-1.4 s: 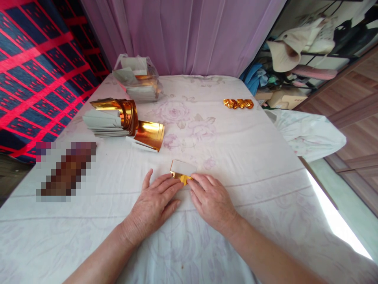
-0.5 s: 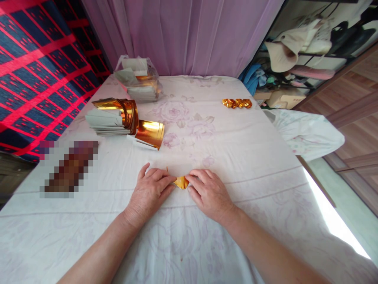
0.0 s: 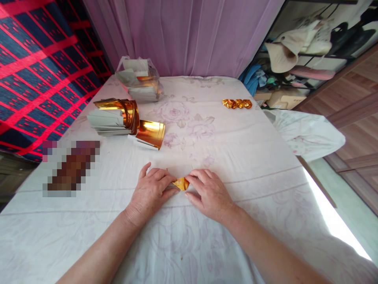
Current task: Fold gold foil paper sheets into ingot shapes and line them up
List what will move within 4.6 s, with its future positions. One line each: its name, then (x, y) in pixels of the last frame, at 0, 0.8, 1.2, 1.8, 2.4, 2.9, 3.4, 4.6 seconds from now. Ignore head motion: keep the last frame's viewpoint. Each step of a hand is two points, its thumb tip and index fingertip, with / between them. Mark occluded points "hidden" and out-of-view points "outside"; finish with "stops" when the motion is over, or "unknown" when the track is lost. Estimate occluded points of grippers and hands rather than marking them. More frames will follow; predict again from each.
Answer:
left hand: (176, 188)/(175, 181) (176, 185)/(174, 183) (174, 183)/(175, 185) (173, 181)/(174, 183) (173, 180)/(173, 180) (173, 179)/(174, 178) (174, 181)/(179, 176) (177, 181)/(180, 177)
right hand: (187, 191)/(185, 182) (189, 183)/(185, 181) (190, 182)/(187, 184) (191, 179)/(190, 181) (190, 176)/(190, 180) (190, 176)/(189, 179) (188, 177)/(182, 174) (185, 179)/(183, 176)

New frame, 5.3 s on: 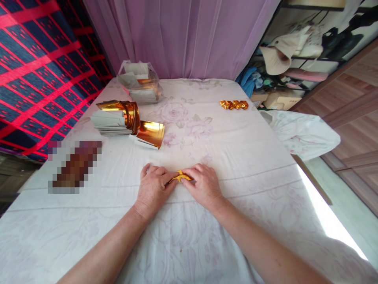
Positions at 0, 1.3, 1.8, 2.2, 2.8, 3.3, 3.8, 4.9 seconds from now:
left hand: (176, 178)/(179, 174) (170, 187)/(179, 183) (177, 190)/(180, 182) (175, 187)/(176, 185) (175, 186)/(176, 177) (171, 181)/(171, 175) (176, 185)/(176, 178) (172, 180)/(175, 179)
right hand: (183, 177)/(181, 174) (192, 178)/(183, 178) (189, 180)/(182, 180) (195, 178)/(188, 182) (192, 177)/(190, 174) (189, 184)/(183, 180) (188, 186)/(181, 184) (198, 177)/(186, 173)

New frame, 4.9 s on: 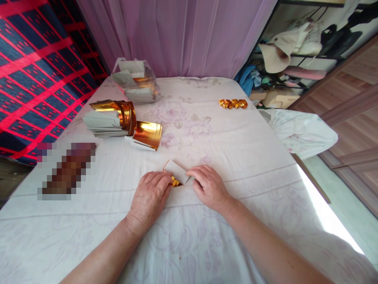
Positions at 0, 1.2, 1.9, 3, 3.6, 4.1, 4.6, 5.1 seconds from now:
left hand: (170, 184)/(173, 182) (171, 185)/(174, 184) (171, 196)/(176, 191) (165, 204)/(179, 195) (163, 204)/(179, 193) (163, 204)/(179, 193) (166, 203)/(179, 190) (167, 202)/(179, 191)
right hand: (197, 179)/(185, 175) (183, 187)/(181, 188) (183, 181)/(182, 184) stops

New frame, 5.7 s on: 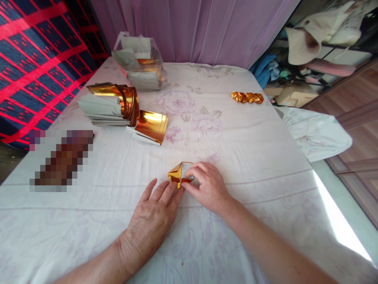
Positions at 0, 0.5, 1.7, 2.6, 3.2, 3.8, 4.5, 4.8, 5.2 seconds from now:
left hand: (171, 201)/(184, 189) (172, 201)/(183, 190) (172, 202)/(181, 192) (175, 197)/(177, 189) (170, 187)/(172, 182) (174, 192)/(175, 191) (170, 194)/(182, 185) stops
right hand: (184, 181)/(187, 179) (191, 175)/(190, 180) (183, 183)/(188, 180) (211, 169)/(201, 170) (195, 177)/(190, 180) (186, 185)/(184, 187) (185, 180)/(187, 182) (195, 179)/(188, 182) (194, 185)/(181, 182)

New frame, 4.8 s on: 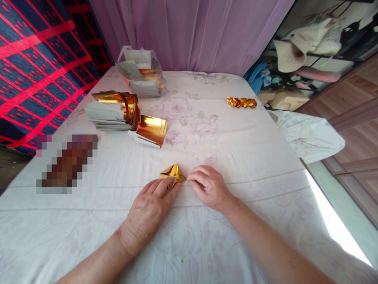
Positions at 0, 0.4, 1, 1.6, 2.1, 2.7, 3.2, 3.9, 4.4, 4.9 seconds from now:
left hand: (169, 194)/(180, 185) (169, 196)/(179, 186) (169, 196)/(180, 186) (169, 195)/(180, 185) (169, 196)/(179, 185) (170, 195)/(178, 186) (170, 195)/(179, 186) (170, 195)/(178, 187) (177, 197)/(181, 185) (173, 197)/(175, 191)
right hand: (193, 179)/(187, 182) (192, 185)/(180, 183) (192, 185)/(180, 183) (192, 186)/(180, 184) (191, 185)/(181, 183) (190, 187)/(182, 185) (194, 185)/(185, 184) stops

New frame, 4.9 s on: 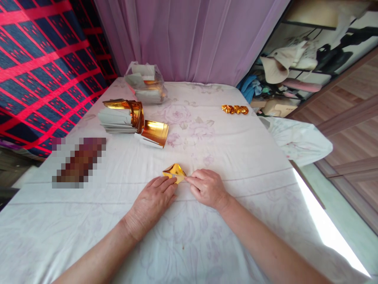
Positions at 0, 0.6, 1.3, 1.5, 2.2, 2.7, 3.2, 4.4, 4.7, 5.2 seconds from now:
left hand: (175, 193)/(176, 187) (172, 190)/(172, 189) (174, 190)/(172, 190) (173, 190)/(173, 189) (161, 186)/(169, 172) (167, 189)/(173, 176) (169, 189)/(174, 181) (171, 184)/(174, 181) (169, 181)/(170, 181) (171, 177)/(167, 181)
right hand: (194, 181)/(185, 180) (192, 181)/(184, 179) (190, 181)/(183, 178) (192, 180)/(186, 179) (188, 186)/(180, 178) (185, 186)/(179, 179) (186, 182)/(180, 180) (187, 182)/(183, 183) (187, 180)/(184, 182) (188, 177)/(188, 181)

